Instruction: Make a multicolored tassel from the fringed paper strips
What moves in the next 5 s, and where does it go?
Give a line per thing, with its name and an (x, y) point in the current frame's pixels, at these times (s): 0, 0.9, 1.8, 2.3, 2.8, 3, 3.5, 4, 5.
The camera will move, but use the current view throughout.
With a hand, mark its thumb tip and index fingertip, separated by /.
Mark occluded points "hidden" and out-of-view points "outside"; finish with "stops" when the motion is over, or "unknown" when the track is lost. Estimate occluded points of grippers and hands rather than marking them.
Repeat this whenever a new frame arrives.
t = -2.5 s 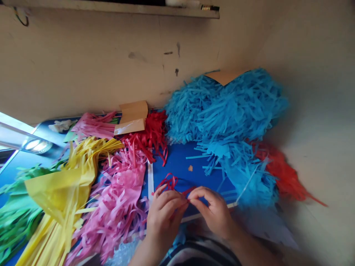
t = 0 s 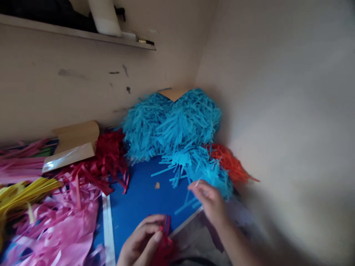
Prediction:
pink fringed paper sheet: (69, 233) (69, 233) (69, 233) (69, 233) (69, 233) (69, 233) (49, 254) (67, 240) (59, 245)
thin white ribbon: (197, 184) (155, 220) hidden hidden (214, 183) stops
right hand: (197, 186)/(192, 190) (147, 236)/(140, 212) (148, 234)/(148, 244) unknown

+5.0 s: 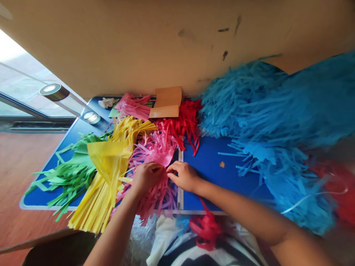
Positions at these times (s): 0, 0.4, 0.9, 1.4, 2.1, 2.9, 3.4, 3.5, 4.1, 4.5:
pink fringed paper sheet: (161, 163) (162, 164) (161, 165) (162, 167) (162, 167) (161, 167) (160, 165) (160, 166) (163, 172) (162, 170)
left hand: (161, 169)/(163, 170) (162, 168)/(163, 170) (165, 177)/(163, 177) (163, 177)/(164, 178) (162, 175)/(164, 177) (160, 174)/(161, 176) (162, 169)/(163, 170) (165, 168)/(164, 170) (169, 159)/(164, 159) (166, 154)/(166, 156)
right hand: (169, 174)/(166, 174) (173, 170)/(172, 168) (173, 169)/(173, 167) (173, 171)/(172, 171) (174, 174)/(168, 173) (171, 181)/(167, 182) (168, 178)/(164, 166) (168, 179)/(163, 166) (168, 180)/(161, 173) (167, 180)/(159, 171)

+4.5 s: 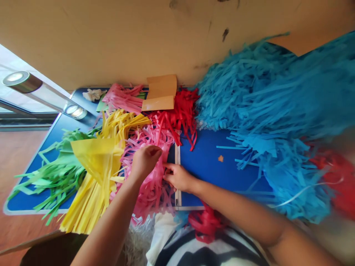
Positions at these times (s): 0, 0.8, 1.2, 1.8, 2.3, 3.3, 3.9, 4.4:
pink fringed paper sheet: (156, 168) (157, 168) (157, 167) (156, 166) (154, 164) (152, 161) (126, 153) (90, 126)
left hand: (161, 150)/(161, 152) (163, 148)/(162, 149) (160, 149)/(160, 150) (158, 149)/(157, 150) (157, 150)/(156, 151) (148, 167)/(144, 160) (86, 151)/(89, 152) (56, 27)/(60, 56)
right hand: (163, 177)/(154, 169) (162, 177)/(154, 168) (163, 177)/(155, 168) (164, 173)/(162, 154) (163, 171)/(162, 154) (162, 190)/(149, 170) (145, 183)/(143, 172) (144, 176)/(149, 179)

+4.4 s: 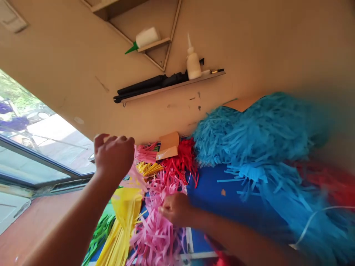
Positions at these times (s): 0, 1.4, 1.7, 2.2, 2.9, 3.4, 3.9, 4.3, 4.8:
pink fringed paper sheet: (135, 174) (205, 189) (210, 197) (205, 202) (210, 200) (210, 200) (215, 197) (210, 197) (209, 195)
left hand: (131, 143)/(129, 149) (198, 203)/(205, 200) (206, 209)/(215, 204) (195, 218)/(198, 200) (201, 197)/(200, 204) (201, 196)/(198, 203) (205, 206)/(207, 205) (201, 202)/(207, 203) (202, 197)/(202, 200)
right hand: (159, 209)/(163, 213) (243, 188)/(238, 184) (240, 216)/(235, 211) (223, 208)/(217, 208) (218, 193)/(220, 197) (217, 193)/(220, 195) (226, 190)/(223, 187) (223, 198)/(216, 196) (217, 193)/(220, 196)

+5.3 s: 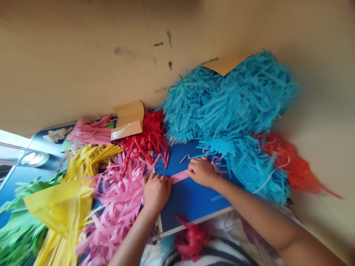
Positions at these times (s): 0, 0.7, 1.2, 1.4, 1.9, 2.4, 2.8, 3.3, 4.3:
left hand: (170, 177)/(167, 185) (174, 182)/(175, 180) (169, 182)/(169, 184) (169, 182)/(168, 184) (169, 179)/(167, 184) (168, 182)/(178, 179) (174, 178)/(176, 179) (170, 183)/(172, 184) (177, 182)/(178, 184)
right hand: (187, 170)/(192, 173) (185, 173)/(188, 175) (188, 173)/(191, 173) (191, 172)/(194, 173) (192, 168)/(195, 171) (187, 173)/(188, 175) (181, 174)/(184, 174) (189, 173)/(190, 175) (182, 178)/(185, 179)

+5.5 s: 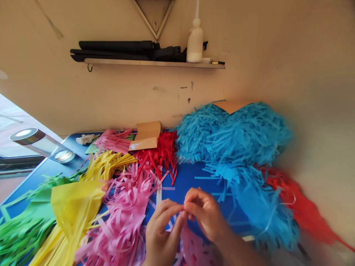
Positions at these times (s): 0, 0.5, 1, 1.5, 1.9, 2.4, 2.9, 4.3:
pink fringed paper sheet: (189, 236) (164, 229) (173, 227) (184, 229) (186, 231) (189, 232) (192, 233) (217, 234)
thin white ribbon: (276, 208) (276, 208) (276, 208) (276, 208) (276, 208) (276, 208) (276, 208) (245, 191)
left hand: (183, 213)/(187, 211) (158, 200)/(158, 204) (177, 200)/(176, 204) (189, 206)/(189, 211) (188, 212)/(187, 208) (190, 213)/(193, 212) (194, 215)/(198, 217) (220, 222)/(217, 227)
right hand: (184, 207)/(186, 210) (184, 162)/(182, 163) (184, 192)/(182, 193) (193, 204)/(192, 203) (193, 209)/(193, 206) (197, 209)/(196, 213) (200, 211)/(198, 215) (253, 204)/(252, 208)

